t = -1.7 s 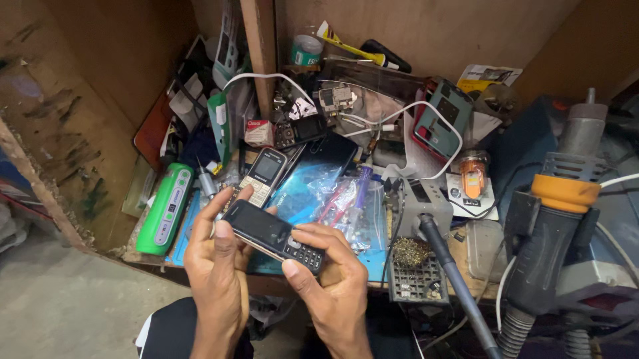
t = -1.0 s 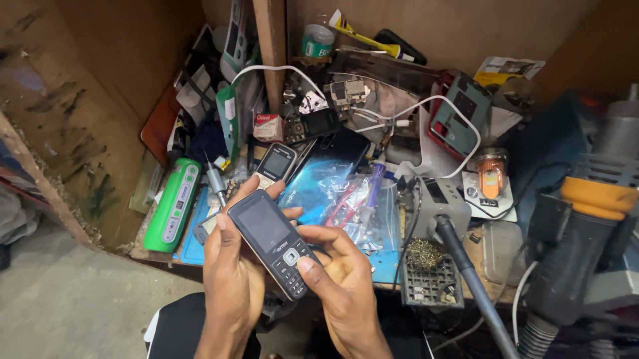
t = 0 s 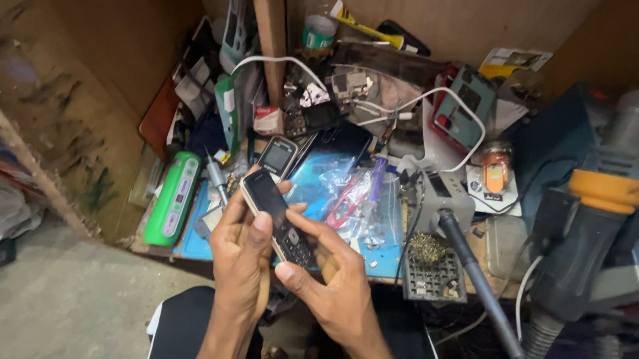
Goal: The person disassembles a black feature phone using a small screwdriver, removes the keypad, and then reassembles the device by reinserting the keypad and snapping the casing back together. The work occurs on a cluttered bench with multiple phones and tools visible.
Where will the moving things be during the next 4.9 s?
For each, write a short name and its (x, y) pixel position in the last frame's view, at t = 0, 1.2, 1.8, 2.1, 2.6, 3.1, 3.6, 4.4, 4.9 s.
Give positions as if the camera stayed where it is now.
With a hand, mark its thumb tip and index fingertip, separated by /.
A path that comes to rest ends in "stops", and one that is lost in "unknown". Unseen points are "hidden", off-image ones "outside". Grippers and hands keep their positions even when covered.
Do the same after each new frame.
black feature phone: (279, 220) (284, 223) (229, 219) (217, 224) (234, 222) (259, 219) (258, 219) (185, 223) (178, 232)
left hand: (262, 215)/(261, 174) (294, 226)/(268, 174) (219, 213)/(216, 177) (192, 217)/(202, 185) (207, 215)/(226, 179) (222, 211)/(257, 177) (218, 213)/(263, 187) (143, 219)/(186, 184) (136, 232)/(179, 194)
right hand: (278, 268)/(290, 217) (298, 262)/(297, 224) (314, 246)/(305, 223) (320, 230)/(313, 221) (302, 244)/(295, 228) (293, 247)/(293, 229) (292, 243)/(289, 229) (281, 187)/(277, 172) (225, 188)/(226, 174)

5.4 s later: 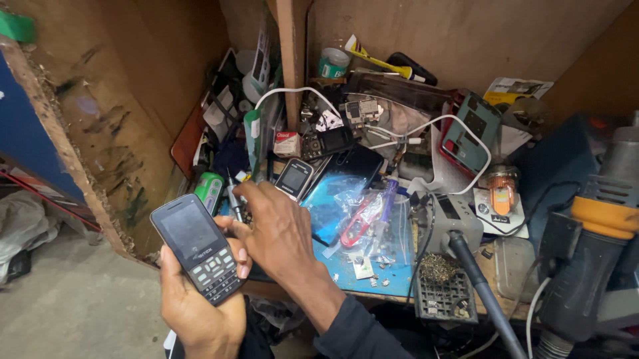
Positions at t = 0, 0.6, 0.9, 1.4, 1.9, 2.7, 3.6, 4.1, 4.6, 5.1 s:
black feature phone: (198, 249) (200, 248) (204, 248) (261, 208) (286, 205) (284, 205) (270, 202) (274, 204) (284, 209) (306, 222)
small silver screwdriver: (236, 200) (238, 193) (239, 190) (316, 191) (356, 234) (369, 230) (353, 252) (353, 248) (351, 243) (367, 228)
left hand: (160, 250)/(204, 218) (163, 246)/(202, 215) (170, 245)/(204, 212) (232, 202)/(262, 177) (268, 195)/(284, 177) (279, 201)/(248, 161) (274, 200)/(232, 168) (288, 202)/(234, 167) (296, 205)/(252, 162) (322, 223)/(300, 172)
right hand: (230, 220)/(238, 189) (236, 221)/(235, 202) (246, 210)/(243, 192) (320, 215)/(311, 208) (339, 222)/(353, 227) (354, 224)/(341, 209) (325, 242)/(327, 236) (325, 240)/(327, 230) (322, 244)/(327, 229) (337, 228)/(338, 212)

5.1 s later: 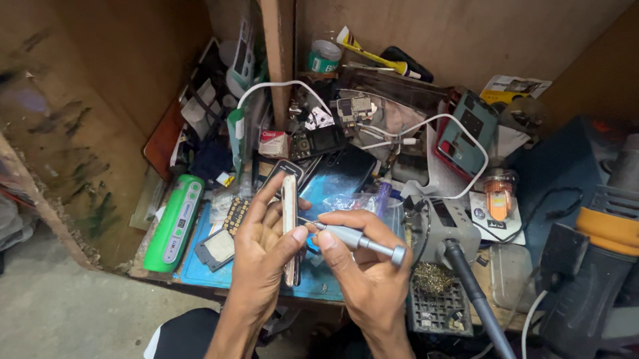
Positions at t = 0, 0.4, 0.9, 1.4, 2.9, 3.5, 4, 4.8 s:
black feature phone: (291, 229) (295, 232) (297, 230) (300, 232) (308, 239) (306, 243) (302, 241) (298, 236)
small silver screwdriver: (355, 239) (357, 240) (359, 239) (365, 237) (377, 219) (351, 210) (346, 208) (333, 204)
left hand: (308, 231)/(285, 174) (313, 236)/(290, 177) (317, 234)/(290, 176) (320, 238)/(293, 178) (325, 248)/(307, 185) (321, 250)/(314, 189) (316, 245)/(310, 190) (308, 235)/(303, 190)
right hand: (324, 238)/(325, 219) (325, 238)/(326, 220) (325, 234)/(327, 218) (333, 229)/(337, 215) (350, 208)/(348, 185) (327, 219)/(322, 183) (320, 216)/(315, 185) (313, 206)/(304, 177)

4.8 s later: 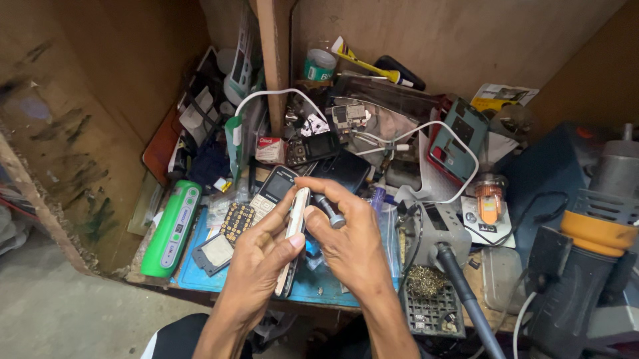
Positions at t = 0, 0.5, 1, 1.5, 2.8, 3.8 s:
black feature phone: (293, 240) (278, 228) (266, 220) (266, 218) (234, 213) (253, 216)
small silver screwdriver: (326, 208) (340, 207) (320, 258) (317, 248) (326, 265) (320, 279)
left hand: (303, 238)/(297, 195) (284, 216)/(281, 177) (251, 211)/(246, 173) (254, 208)/(259, 170) (201, 209)/(247, 189) (223, 211)/(259, 190)
right hand: (307, 210)/(298, 182) (312, 208)/(320, 176) (274, 269)/(287, 229) (282, 267)/(283, 233) (315, 271)/(305, 258) (297, 278)/(294, 261)

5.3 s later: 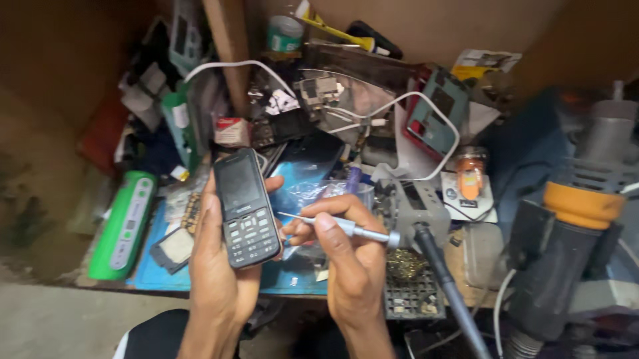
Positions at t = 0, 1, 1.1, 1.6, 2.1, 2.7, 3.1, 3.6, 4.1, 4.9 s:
black feature phone: (246, 207) (263, 197) (262, 196) (265, 198) (263, 198) (252, 198) (256, 202) (251, 204) (246, 204) (246, 204)
small silver screwdriver: (346, 227) (361, 244) (360, 243) (357, 239) (353, 236) (344, 246) (342, 252) (347, 249) (342, 257) (340, 255)
left hand: (205, 198)/(228, 160) (231, 188)/(258, 158) (229, 190)/(261, 163) (233, 184)/(275, 171) (234, 182)/(283, 185) (216, 186)/(242, 159) (235, 188)/(256, 178) (260, 203)/(253, 171) (262, 205)/(248, 181) (262, 203)/(246, 180)
right hand: (323, 218)/(308, 213) (334, 231)/(318, 236) (332, 230)/(318, 236) (326, 230)/(316, 238) (323, 232)/(313, 236) (309, 242)/(298, 241) (299, 251)/(301, 250) (313, 241)/(299, 242) (298, 251)/(293, 244) (295, 251)/(291, 245)

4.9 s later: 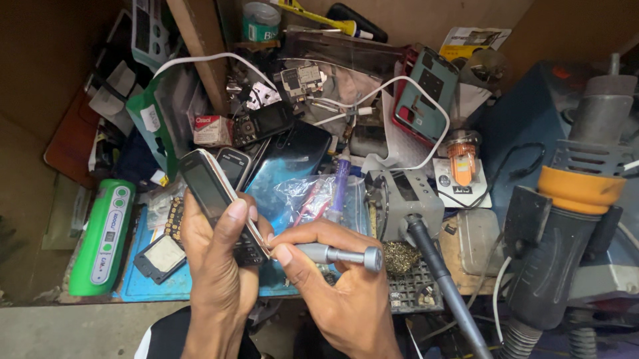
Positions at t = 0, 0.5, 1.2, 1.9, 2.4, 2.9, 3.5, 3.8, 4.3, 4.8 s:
black feature phone: (226, 206) (226, 206) (231, 207) (247, 206) (266, 214) (270, 216) (274, 217) (275, 218) (285, 221) (286, 223)
small silver screwdriver: (329, 254) (326, 254) (327, 244) (353, 238) (348, 236) (357, 231) (352, 231) (357, 229) (364, 224) (378, 216)
left hand: (242, 205)/(225, 181) (251, 204)/(227, 182) (228, 204)/(234, 168) (274, 211)/(226, 142) (288, 228)/(250, 151) (298, 228)/(254, 152) (301, 229)/(259, 153) (305, 229)/(262, 154) (313, 236)/(271, 157) (314, 244)/(275, 158)
right hand: (280, 253)/(276, 246) (278, 253)/(276, 246) (291, 231)/(278, 214) (316, 223)/(315, 211) (301, 230)/(304, 212) (312, 223)/(316, 208) (309, 221)/(316, 202) (315, 218)/(321, 200) (322, 210)/(332, 191) (351, 198)/(344, 186)

